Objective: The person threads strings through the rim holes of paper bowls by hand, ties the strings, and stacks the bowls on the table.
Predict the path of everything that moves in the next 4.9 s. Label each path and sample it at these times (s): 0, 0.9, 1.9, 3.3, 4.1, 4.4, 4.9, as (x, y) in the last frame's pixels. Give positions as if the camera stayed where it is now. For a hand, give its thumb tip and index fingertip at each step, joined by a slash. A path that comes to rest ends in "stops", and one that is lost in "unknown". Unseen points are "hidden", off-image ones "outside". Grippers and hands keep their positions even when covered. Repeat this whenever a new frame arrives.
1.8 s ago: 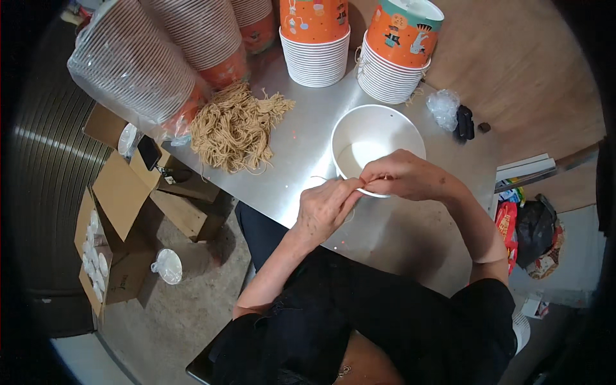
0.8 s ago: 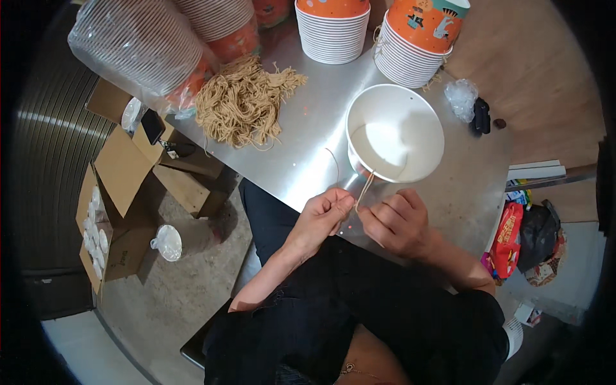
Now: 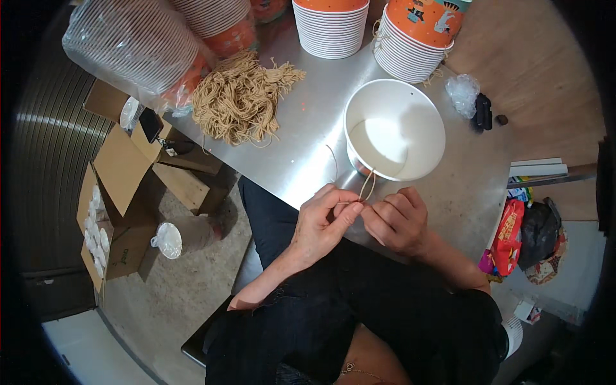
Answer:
tan twine string: (368, 187) (353, 180) (356, 181) (365, 180) (369, 183) (366, 190) (371, 190)
left hand: (357, 205)/(355, 198) (346, 191)/(354, 180) (353, 193)/(357, 188) (353, 173)/(364, 178) (361, 181)/(369, 183) (362, 184)/(367, 185) (362, 200)/(365, 196)
right hand: (368, 218)/(365, 208) (366, 176)/(352, 168) (366, 176)/(366, 175) (375, 185)/(371, 177) (372, 189)/(373, 183) (375, 189)/(374, 184) (392, 179)/(391, 174)

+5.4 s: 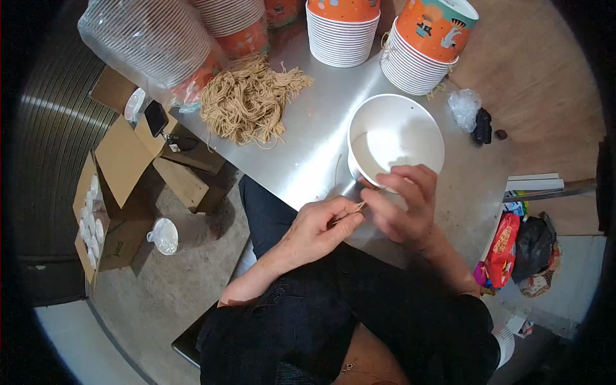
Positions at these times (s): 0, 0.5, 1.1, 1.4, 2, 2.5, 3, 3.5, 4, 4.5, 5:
orange paper bowl: (396, 143) (395, 144) (383, 143) (398, 204) (407, 188) (398, 145) stops
tan twine string: (359, 207) (374, 220) (377, 243) (372, 178) (369, 190) (380, 164) (371, 173) (366, 172) (368, 141) stops
left hand: (358, 218)/(357, 221) (365, 244)/(356, 243) (347, 304)/(346, 288) (304, 208)/(302, 196) (304, 239)/(306, 232) (332, 211)/(342, 221) (326, 204)/(338, 218) (324, 201)/(339, 212) (318, 187)/(307, 156) (349, 199)/(350, 191) (355, 197)/(356, 192)
right hand: (376, 202)/(372, 193) (384, 203)/(379, 194) (409, 196)/(404, 190) (437, 167)/(437, 164) (441, 152)/(443, 143) (442, 144)/(441, 125) (378, 222)/(379, 213) (367, 225)/(364, 219) (368, 210)/(371, 207) (374, 246)/(373, 228) (386, 278)/(373, 257)

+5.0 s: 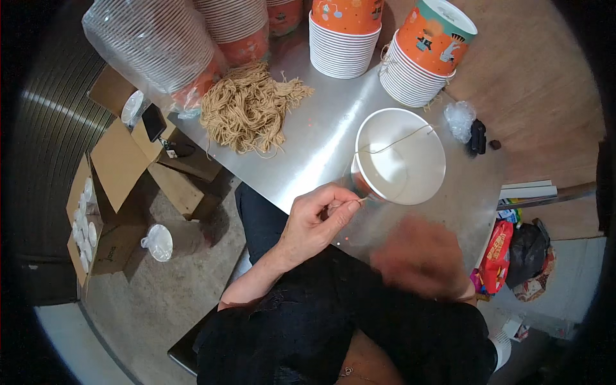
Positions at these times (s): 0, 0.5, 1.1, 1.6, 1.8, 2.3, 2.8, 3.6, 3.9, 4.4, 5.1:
left hand: (355, 207)/(357, 202) (362, 215)/(362, 213) (355, 205)/(353, 201) (357, 195)/(353, 191) (359, 192)/(355, 188) (359, 189)/(355, 186) (360, 191)/(358, 184) (363, 188)/(361, 182) (364, 187)/(361, 183) (356, 187)/(353, 182) (360, 197)/(364, 197)
right hand: (388, 285)/(376, 265) (369, 214)/(371, 203) (375, 200)/(383, 191) (383, 196)/(377, 180) (382, 194)/(375, 179) (382, 194)/(376, 177) (386, 187)/(379, 174) (382, 182)/(376, 172) (377, 180)/(373, 175) (399, 173)/(400, 170) (372, 209)/(370, 201)

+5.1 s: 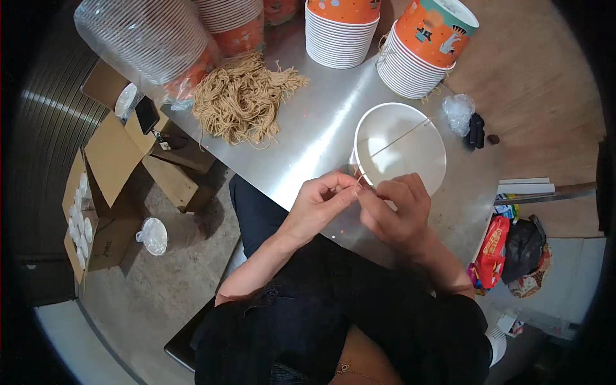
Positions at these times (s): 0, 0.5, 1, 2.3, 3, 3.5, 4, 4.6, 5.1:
tan twine string: (376, 153) (376, 157) (382, 152) (390, 143) (382, 156) (382, 157) (385, 162) (384, 157) (389, 162)
left hand: (356, 190)/(360, 190) (358, 193)/(359, 193) (356, 202)/(360, 194) (359, 196)/(359, 192) (352, 187)/(358, 194) (356, 192)/(366, 192) (358, 194)/(365, 195) (357, 204)/(357, 203) (353, 210)/(353, 207)
right hand: (369, 202)/(367, 194) (372, 207)/(370, 198) (382, 185)/(376, 174) (372, 192)/(378, 184) (370, 199)/(371, 194) (369, 199)/(373, 196) (368, 208)/(369, 201) (376, 199)/(375, 191) (381, 195)/(382, 187)

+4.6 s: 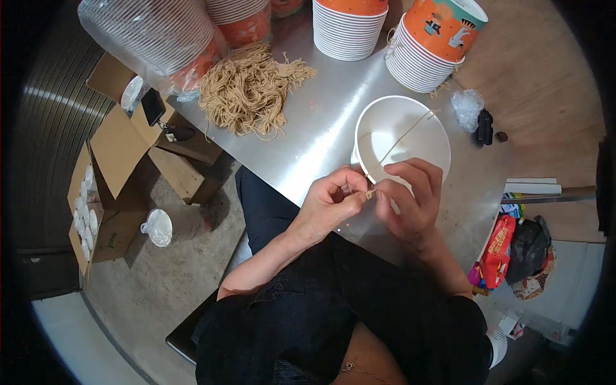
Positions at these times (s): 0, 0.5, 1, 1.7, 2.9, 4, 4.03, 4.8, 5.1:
orange paper bowl: (401, 143) (401, 143) (401, 143) (401, 143) (381, 138) (450, 7) (451, 9) (448, 18) (448, 18)
orange paper bowl: (351, 7) (351, 7) (351, 7) (351, 7) (351, 7) (351, 7) (351, 7) outside outside
tan twine string: (392, 150) (397, 155) (390, 148) (393, 150) (377, 91) hidden hidden hidden hidden
left hand: (363, 197)/(364, 196) (359, 204)/(360, 200) (365, 205)/(364, 198) (366, 208)/(372, 179) (315, 147)/(313, 131) (314, 158)/(316, 154) stops
right hand: (383, 193)/(382, 184) (388, 189)/(389, 181) (384, 197)/(382, 188) (380, 202)/(381, 196) (407, 176)/(408, 168) (480, 19)/(491, 10) (476, 15)/(489, 2) outside outside

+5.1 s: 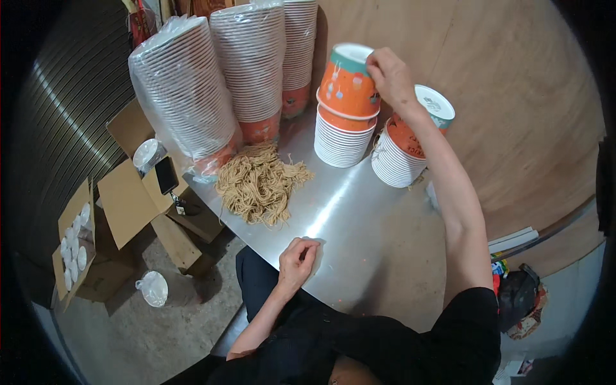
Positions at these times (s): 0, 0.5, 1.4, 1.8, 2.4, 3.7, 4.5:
orange paper bowl: (349, 83) (376, 102) (356, 239) (353, 229) (369, 226) (371, 240) (372, 238)
left hand: (314, 247)/(316, 244) (329, 256)/(303, 228) (342, 270)/(342, 260) (345, 275)/(348, 263) (328, 258)/(331, 238) (247, 182)/(245, 176) (256, 146)/(252, 143)
right hand: (371, 67)/(372, 64) (437, 141)/(433, 133) (392, 260)/(388, 253) (380, 268)/(376, 264) (357, 268)/(357, 255) (370, 282)/(366, 273) (369, 278)/(365, 273)

